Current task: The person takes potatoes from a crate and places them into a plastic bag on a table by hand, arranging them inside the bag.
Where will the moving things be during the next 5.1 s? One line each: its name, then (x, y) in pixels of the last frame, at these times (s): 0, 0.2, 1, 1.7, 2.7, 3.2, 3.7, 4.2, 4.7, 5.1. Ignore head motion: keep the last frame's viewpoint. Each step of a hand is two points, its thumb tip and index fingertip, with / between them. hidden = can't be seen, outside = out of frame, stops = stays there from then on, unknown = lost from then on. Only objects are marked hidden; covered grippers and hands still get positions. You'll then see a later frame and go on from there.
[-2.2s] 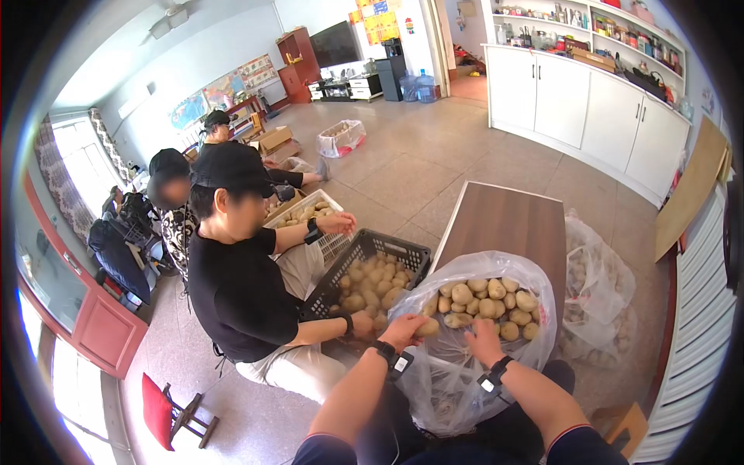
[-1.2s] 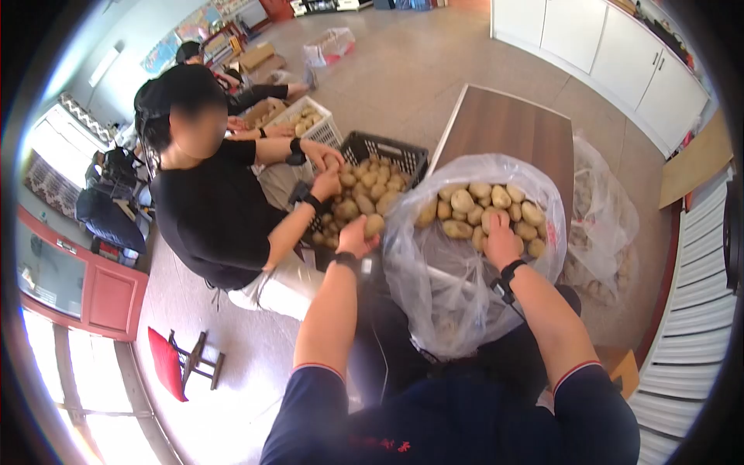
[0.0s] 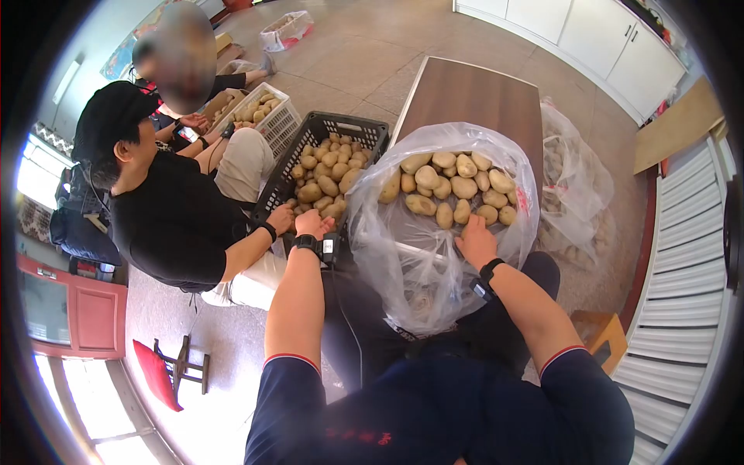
yellow-brown potato: hidden hidden (440, 226) (394, 222) (330, 211) (324, 215) hidden hidden hidden hidden
yellow-brown potato: hidden hidden hidden hidden hidden hidden hidden hidden (447, 226) (428, 223)
left hand: (317, 207)/(320, 208) (320, 203)/(323, 202) (354, 194)/(357, 196) (397, 224)/(399, 211) (321, 201)/(327, 199) (321, 206)/(325, 201) (316, 205)/(318, 203) (340, 192)/(343, 192) (365, 193)/(367, 194) (378, 195)/(378, 197)
right hand: (459, 235)/(472, 219) (462, 240)/(473, 224) (435, 230)/(437, 217) (401, 206)/(399, 209) (442, 226)/(439, 211) (448, 224)/(438, 210) (448, 225)/(443, 215) (450, 231)/(447, 218) (448, 235)/(447, 218) (430, 222)/(432, 213)

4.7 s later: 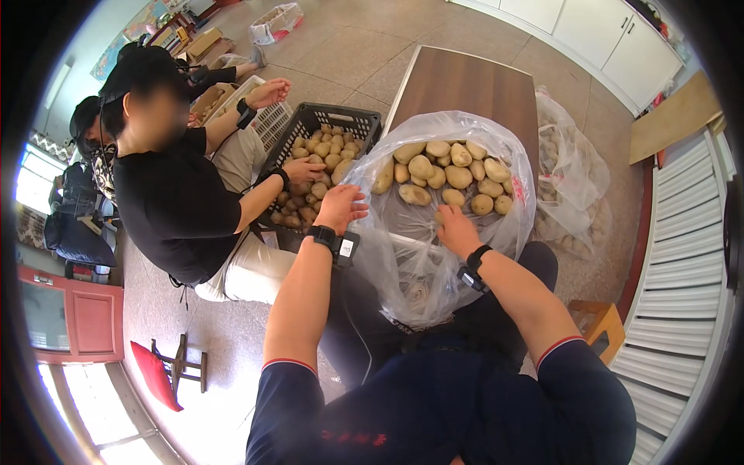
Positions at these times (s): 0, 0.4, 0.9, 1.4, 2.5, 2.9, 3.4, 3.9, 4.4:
yellow-brown potato: (442, 216) (423, 213) (388, 215) (363, 195) (322, 206) (316, 207) hidden hidden hidden
yellow-brown potato: (452, 196) (452, 196) (452, 196) hidden hidden hidden (454, 219) (426, 216) (401, 223)
left hand: (358, 183)/(360, 185) (371, 185)/(371, 188) (392, 192)/(395, 200) (356, 181)/(362, 184) (315, 195)/(320, 195) (309, 198)/(315, 202) (324, 187)/(326, 189) (384, 188)/(384, 191) (406, 200)/(406, 211)
right hand: (443, 225)/(443, 208) (425, 212)/(427, 203) (395, 203)/(390, 207) (442, 204)/(443, 190) (455, 219)/(450, 207) (455, 224)/(449, 211) (453, 225)/(456, 211) (424, 222)/(425, 210) (405, 213)/(410, 225)

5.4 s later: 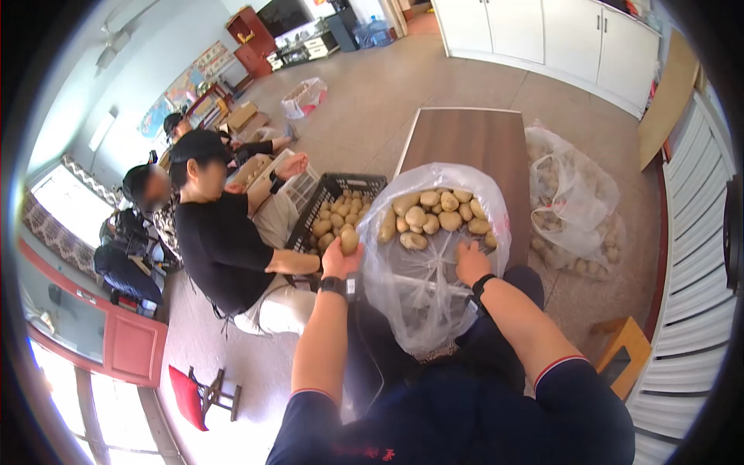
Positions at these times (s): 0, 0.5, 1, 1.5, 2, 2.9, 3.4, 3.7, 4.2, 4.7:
yellow-brown potato: (349, 241) (335, 249) (332, 251) hidden hidden hidden hidden hidden hidden hidden
yellow-brown potato: hidden hidden hidden hidden (433, 267) (404, 267) (355, 241) (342, 242) (341, 253) (339, 254)
left hand: (336, 232)/(348, 230) (325, 245)/(330, 241) (323, 249)/(329, 246) (365, 240)/(370, 239) (402, 260)/(408, 263) (398, 254)/(407, 258) (348, 234)/(356, 233) (333, 237)/(340, 235) (333, 246)/(339, 245) (336, 249)/(342, 252)
right hand: (463, 260)/(464, 245) (458, 266)/(456, 251) (452, 275)/(452, 258) (451, 274)/(452, 261) (435, 256)/(433, 257) (476, 224)/(484, 212) (476, 228)/(488, 207) (469, 230)/(484, 210) (462, 250)/(472, 236) (462, 259)/(462, 240)

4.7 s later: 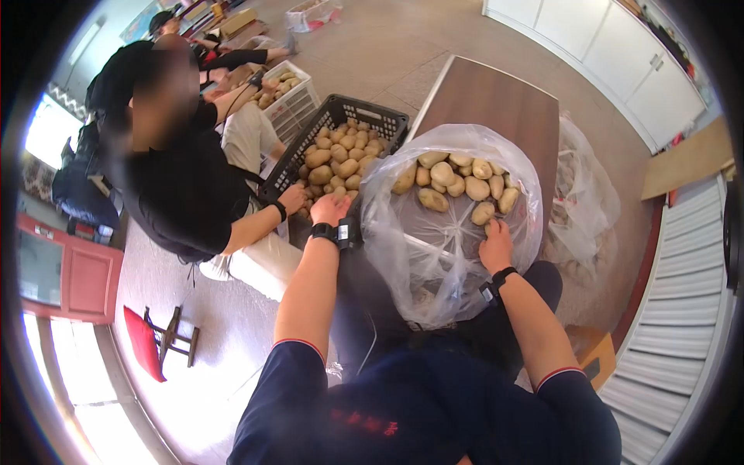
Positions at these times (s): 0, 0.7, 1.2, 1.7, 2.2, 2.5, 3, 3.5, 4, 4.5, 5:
yellow-brown potato: hidden (474, 233) (407, 222) (382, 200) (357, 193) (344, 192) (332, 194) hidden hidden hidden hidden
yellow-brown potato: hidden hidden (493, 253) (493, 253) (493, 253) (493, 253) (482, 247) (469, 241) (456, 234) (390, 207) (370, 196)
left hand: (337, 190)/(341, 194) (402, 200)/(405, 202) (406, 201)/(413, 207) (374, 185)/(380, 188) (349, 179)/(354, 180) (334, 183)/(340, 182) (324, 188)/(329, 189) (330, 185)/(336, 183) (377, 186)/(380, 188) (388, 185)/(400, 196) (362, 177)/(373, 183)
right hand: (487, 237)/(493, 218) (475, 238)/(477, 220) (409, 235)/(413, 214) (375, 345)/(378, 345) (379, 315)/(374, 314) (454, 250)/(456, 236) (491, 247)/(496, 230) (485, 250)/(487, 235) (453, 241)/(455, 226) (403, 216)/(402, 193) outside

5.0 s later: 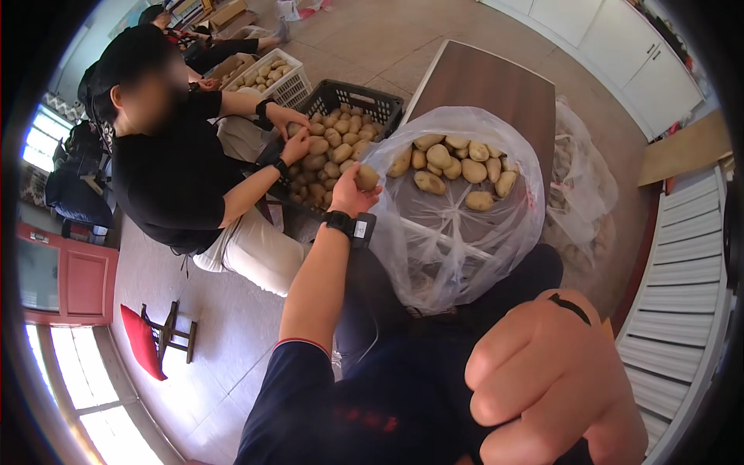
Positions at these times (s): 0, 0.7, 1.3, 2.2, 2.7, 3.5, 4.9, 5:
yellow-brown potato: (366, 178) (331, 177) (321, 178) hidden hidden hidden hidden hidden
yellow-brown potato: (479, 200) (479, 200) (477, 200) (467, 214) (466, 216) (418, 200) (331, 178) (332, 178)
left hand: (357, 160)/(368, 166) (317, 167)/(335, 168) (311, 175)/(322, 175) (343, 163)/(350, 165) (362, 165)/(367, 167) (397, 175)/(399, 182) (323, 170)/(328, 169) (322, 172)/(327, 171)

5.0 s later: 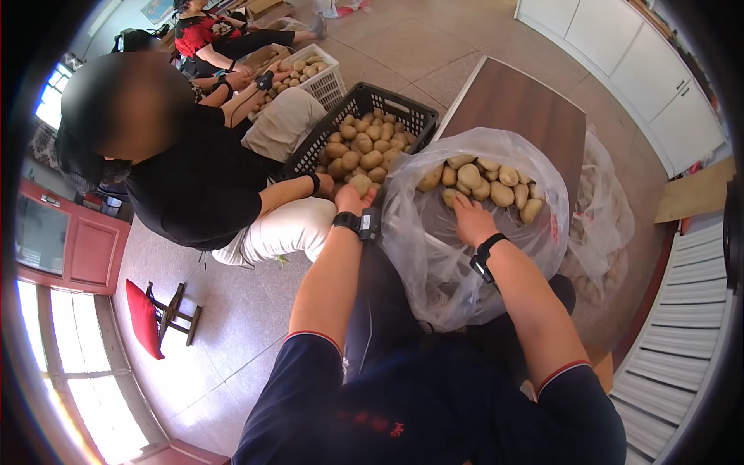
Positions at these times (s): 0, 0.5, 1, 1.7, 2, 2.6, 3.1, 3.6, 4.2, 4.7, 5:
oblong blemished potato: (451, 198) (452, 202) (458, 227) (465, 240) (467, 230) (439, 208) (396, 171) (365, 180) (359, 185) hidden hidden
yellow-brown potato: (470, 176) (470, 176) (470, 176) (470, 176) (470, 176) (470, 176) (467, 176) (463, 201) (474, 206) (472, 202) (458, 205)
left hand: (352, 177)/(356, 177) (357, 183)/(356, 179) (370, 178)/(374, 176) (405, 182)/(407, 177) (423, 189)/(427, 187) (433, 186)/(443, 193) (383, 161)/(393, 163) (359, 173)/(362, 169) (369, 188)/(365, 178) (357, 179)/(358, 178) (411, 181)/(414, 184)
right hand: (461, 219)/(457, 197) (462, 219)/(457, 200) (466, 233)/(465, 225) (470, 249)/(472, 238) (467, 236)/(476, 221) (445, 204)/(444, 196) (473, 186)/(475, 168) (467, 200)/(462, 190) (472, 213)/(480, 199) (470, 202)/(473, 190) (457, 208)/(458, 196)

